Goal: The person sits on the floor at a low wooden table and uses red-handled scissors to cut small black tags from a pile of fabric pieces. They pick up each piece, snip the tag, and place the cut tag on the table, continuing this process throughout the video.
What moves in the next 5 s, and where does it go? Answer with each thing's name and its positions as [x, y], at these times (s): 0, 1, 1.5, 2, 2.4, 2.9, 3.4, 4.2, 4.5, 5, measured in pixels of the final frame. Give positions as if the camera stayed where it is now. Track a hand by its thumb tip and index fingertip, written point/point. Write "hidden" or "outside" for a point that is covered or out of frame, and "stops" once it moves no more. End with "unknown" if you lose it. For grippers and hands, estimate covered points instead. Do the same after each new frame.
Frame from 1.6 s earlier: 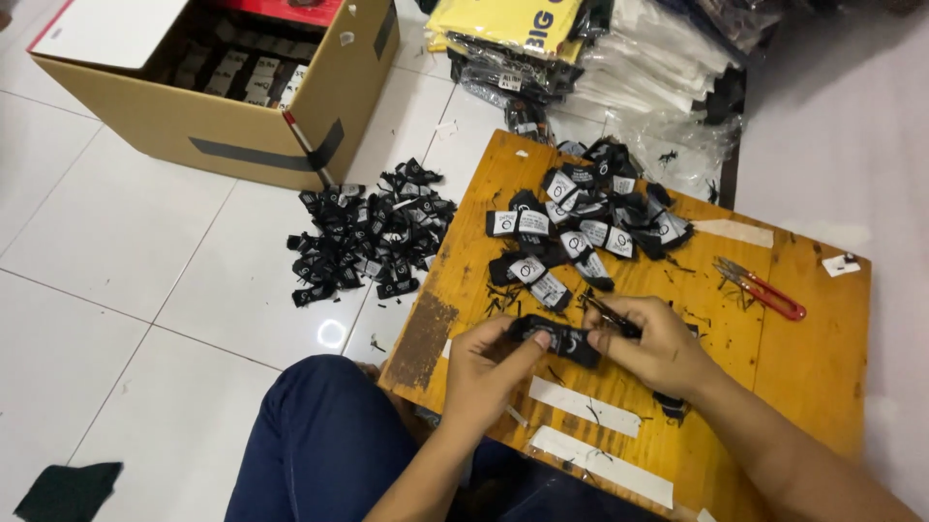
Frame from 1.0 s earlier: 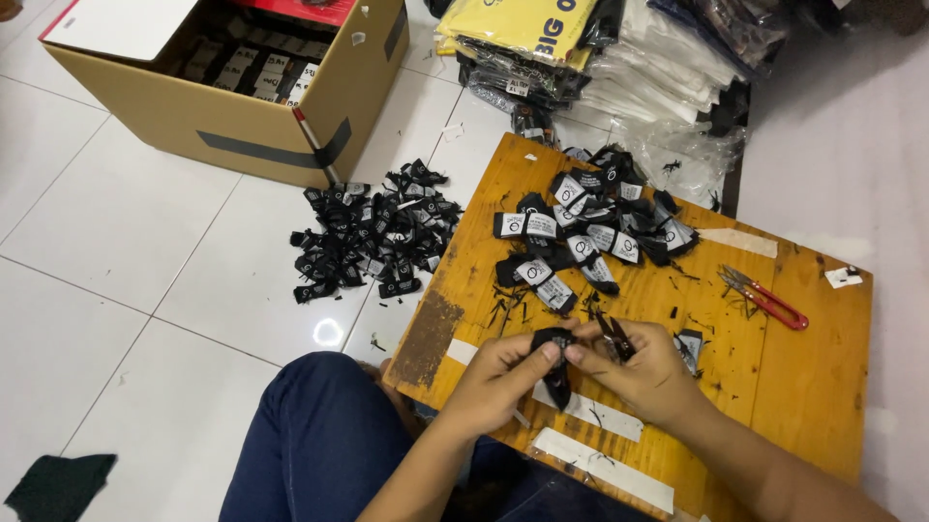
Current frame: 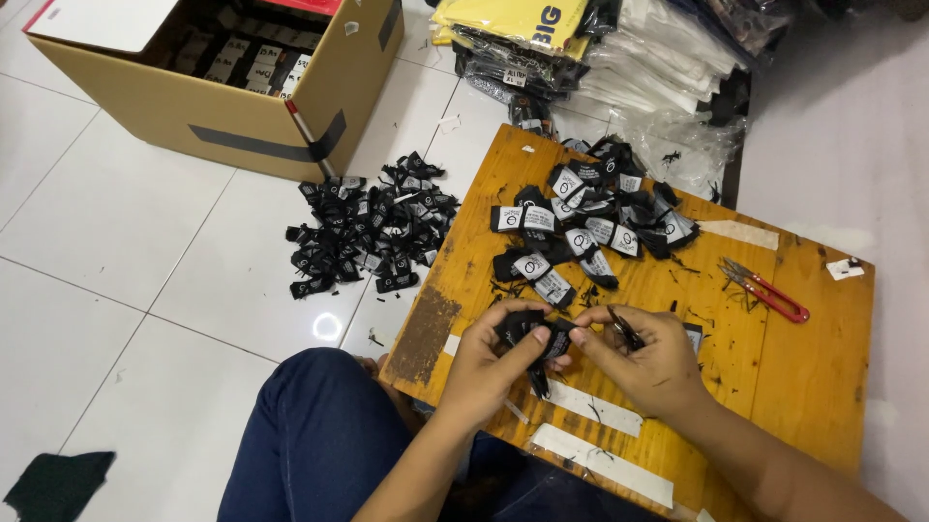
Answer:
black thread snips: [624, 329] [623, 325] [625, 315] [580, 341] stops
left hand: [547, 335]/[549, 313] [539, 330]/[556, 330] [556, 347]/[561, 344] [551, 338]/[556, 331] stops
right hand: [577, 335]/[574, 328] [575, 339]/[576, 338] [576, 323]/[574, 320] [589, 315]/[590, 381] [581, 317]/[602, 383] stops

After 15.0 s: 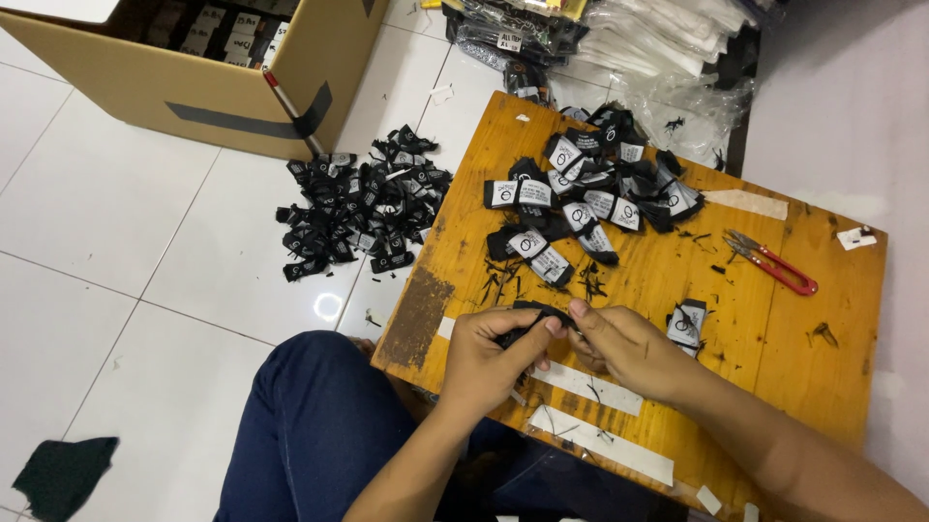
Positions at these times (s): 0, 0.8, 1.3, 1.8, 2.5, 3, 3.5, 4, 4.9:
black thread snips: [575, 325] [576, 325] [578, 327] [578, 327] [576, 326] [580, 329] [584, 332] [583, 331] [646, 281]
left hand: [558, 322]/[563, 317] [560, 326]/[563, 317] [559, 325]/[562, 316] [554, 324]/[558, 312] [557, 322]/[560, 314] [557, 321]/[560, 313] [556, 322]/[558, 316] [554, 319]/[559, 316] [539, 313]/[564, 342]
right hand: [576, 297]/[595, 362] [582, 297]/[595, 364] [584, 295]/[593, 363] [579, 293]/[589, 361] [577, 293]/[591, 360] [579, 293]/[592, 359] [581, 289]/[589, 360] [580, 291]/[592, 360] [588, 281]/[588, 271]

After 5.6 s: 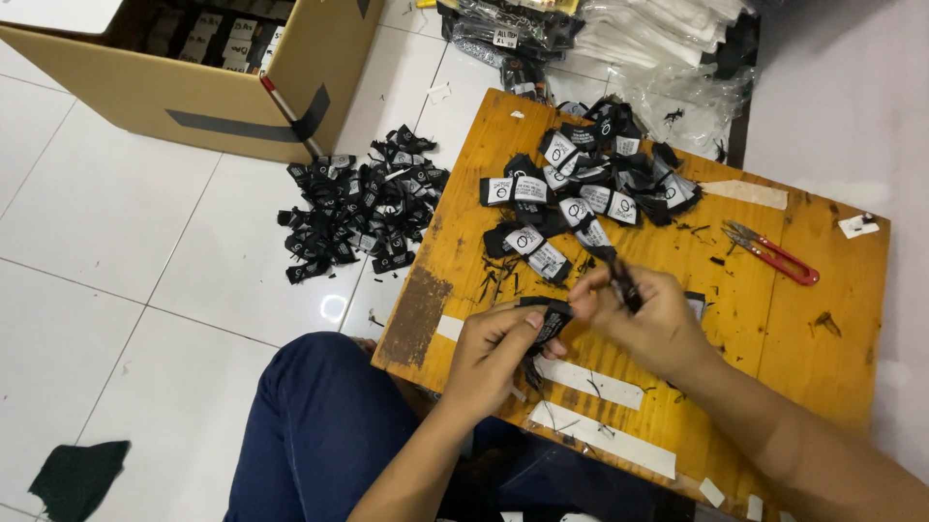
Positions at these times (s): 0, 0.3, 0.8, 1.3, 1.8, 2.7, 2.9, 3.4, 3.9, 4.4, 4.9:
black fabric piece with printed tag: [544, 325] [525, 321] [539, 329] [541, 328] [536, 343] stops
black thread snips: [624, 284] [609, 339] [612, 294] [614, 298] [579, 298] [571, 316] stops
left hand: [542, 313]/[566, 334] [538, 311]/[553, 285] [552, 326]/[540, 273] [534, 305]/[547, 293] [557, 328]/[558, 326] [561, 319]/[559, 311] stops
right hand: [582, 300]/[579, 293] [556, 367]/[555, 356] [563, 313]/[570, 305] [567, 322]/[569, 312] [596, 294]/[578, 333] [577, 293]/[608, 357] stops

